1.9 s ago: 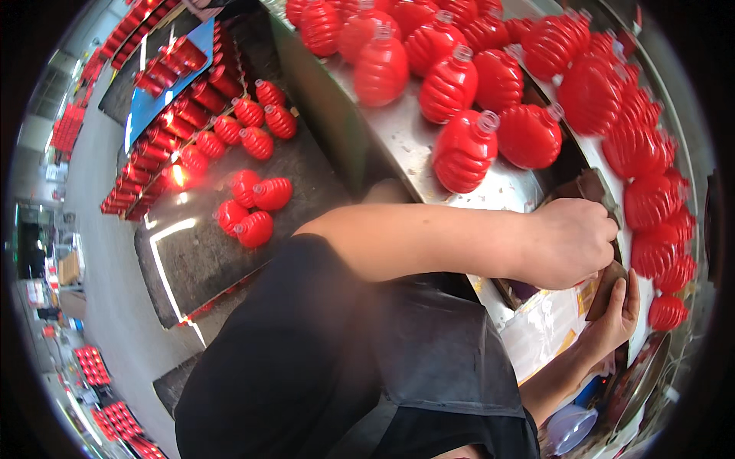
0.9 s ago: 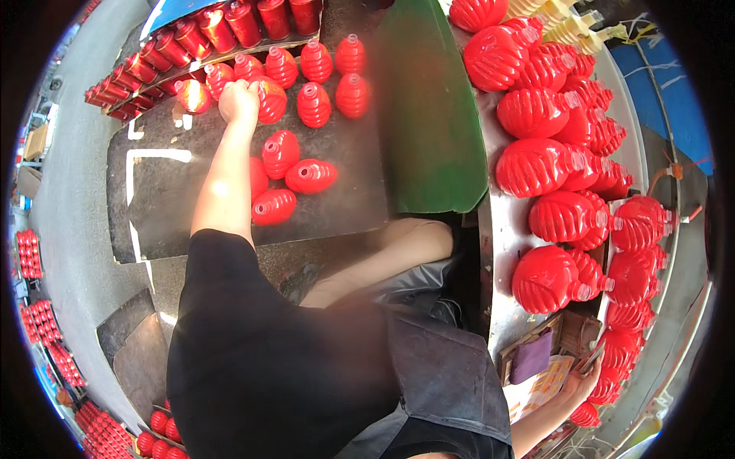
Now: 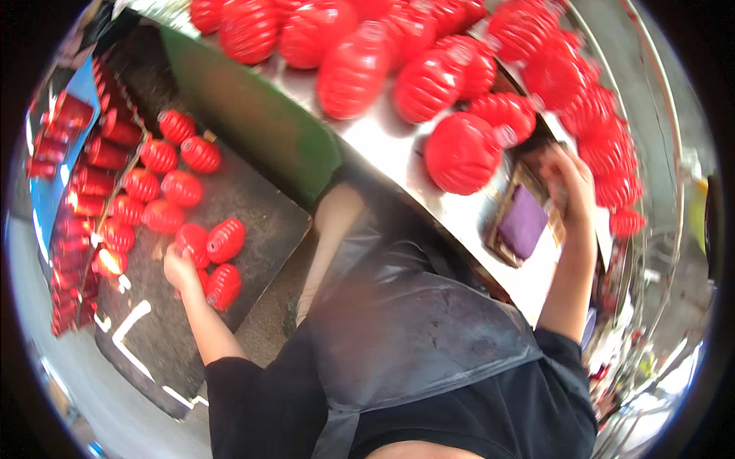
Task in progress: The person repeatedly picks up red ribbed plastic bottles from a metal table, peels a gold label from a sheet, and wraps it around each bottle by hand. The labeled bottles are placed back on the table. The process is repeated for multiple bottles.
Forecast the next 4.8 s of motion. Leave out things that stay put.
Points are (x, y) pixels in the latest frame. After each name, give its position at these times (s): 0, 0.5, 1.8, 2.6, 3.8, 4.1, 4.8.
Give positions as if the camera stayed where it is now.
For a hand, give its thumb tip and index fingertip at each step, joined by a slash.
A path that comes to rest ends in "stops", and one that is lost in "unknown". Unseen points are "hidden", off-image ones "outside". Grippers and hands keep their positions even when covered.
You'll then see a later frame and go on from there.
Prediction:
red ribbed plastic bottle: (463, 153) (490, 185) (611, 280) (642, 281) (540, 199) (537, 197) (548, 202)
red ribbed plastic bottle: (192, 244) (169, 251) (441, 134) (461, 140) stops
gold label with Chinese characters: hidden hidden (548, 274) (548, 274) (528, 274) (516, 280) (573, 198)
flat brown scraper: hidden hidden hidden (635, 318) (512, 313) (526, 299) (568, 251)
left hand: (187, 248)/(175, 244) (147, 247)/(137, 242) (445, 96)/(448, 75) (537, 218)/(557, 200) (532, 226)/(541, 159) (515, 219)/(547, 168) (560, 201)/(551, 150)
right hand: (555, 153)/(546, 159) (534, 182)/(536, 180) (617, 289)/(617, 291) (656, 299)/(654, 299) (523, 289)/(527, 278) (497, 305)/(510, 291) (573, 223)/(576, 215)

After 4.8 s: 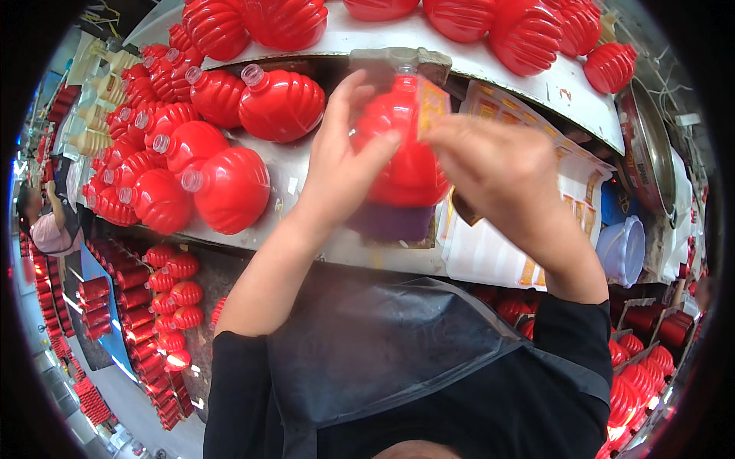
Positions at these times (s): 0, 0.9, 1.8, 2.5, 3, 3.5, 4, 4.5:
gold label with Chinese characters: (432, 112) (414, 140) (412, 140) (412, 140) (411, 141) (412, 142) (413, 145) (413, 150)
flat brown scraper: (465, 207) (460, 182) (471, 217) (469, 217) (480, 207) (475, 194) (470, 191) (420, 104)
left hand: (403, 138)/(357, 77) (424, 175)/(369, 92) (410, 159)/(385, 103) (405, 158)/(384, 102) (404, 156)/(382, 102) (412, 157)/(371, 93) (415, 163)/(381, 95) (416, 160)/(377, 92)
right hand: (453, 152)/(447, 138) (427, 131)/(414, 99) (428, 165)/(436, 95) (425, 167)/(435, 97) (444, 138)/(432, 98) (440, 123)/(421, 90) (427, 142)/(414, 103) (431, 102)/(415, 74)

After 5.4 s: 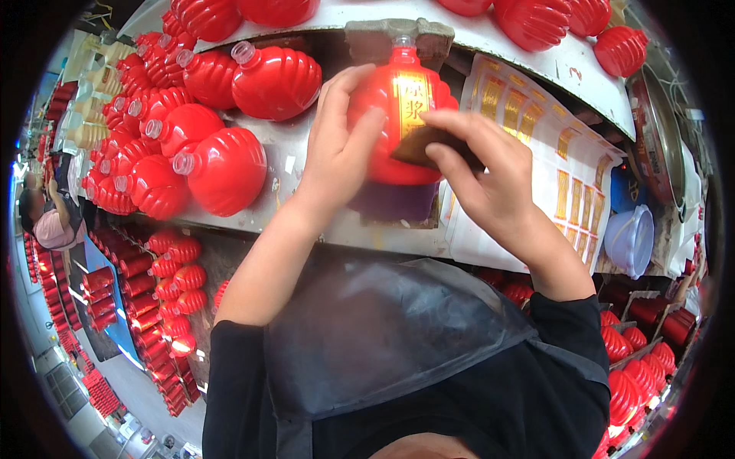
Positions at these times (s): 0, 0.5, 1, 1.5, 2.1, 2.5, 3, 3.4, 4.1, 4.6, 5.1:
red ribbed plastic bottle: (401, 120) (407, 128) (412, 141) (410, 142) (415, 144) (412, 150) (413, 148) (409, 143) (401, 126) (402, 119) (405, 124)
gold label with Chinese characters: (413, 107) (414, 126) (421, 143) (420, 150) (420, 150) (421, 163) (411, 117) stops
flat brown scraper: (434, 146) (421, 66) (433, 65) (466, 121) (472, 108) (431, 87) (466, 106) (473, 94) (425, 124) (395, 152) (425, 45)
left hand: (375, 111)/(365, 69) (414, 105)/(373, 44) (432, 126)/(391, 35) (396, 78)/(390, 47) (397, 93)/(385, 55) (431, 139)/(392, 54) (418, 91)/(395, 59) (385, 77)/(382, 59) (389, 62)/(381, 58) (367, 69)/(387, 63) (385, 86)/(377, 60)
right hand: (436, 152)/(431, 124) (419, 57)/(412, 35) (434, 59)/(429, 28) (456, 124)/(455, 107) (462, 113)/(467, 81) (432, 88)/(424, 47) (473, 114)/(477, 103) (463, 98)/(467, 63) (450, 135)/(446, 124) (421, 175)/(412, 163) (421, 43)/(421, 26)

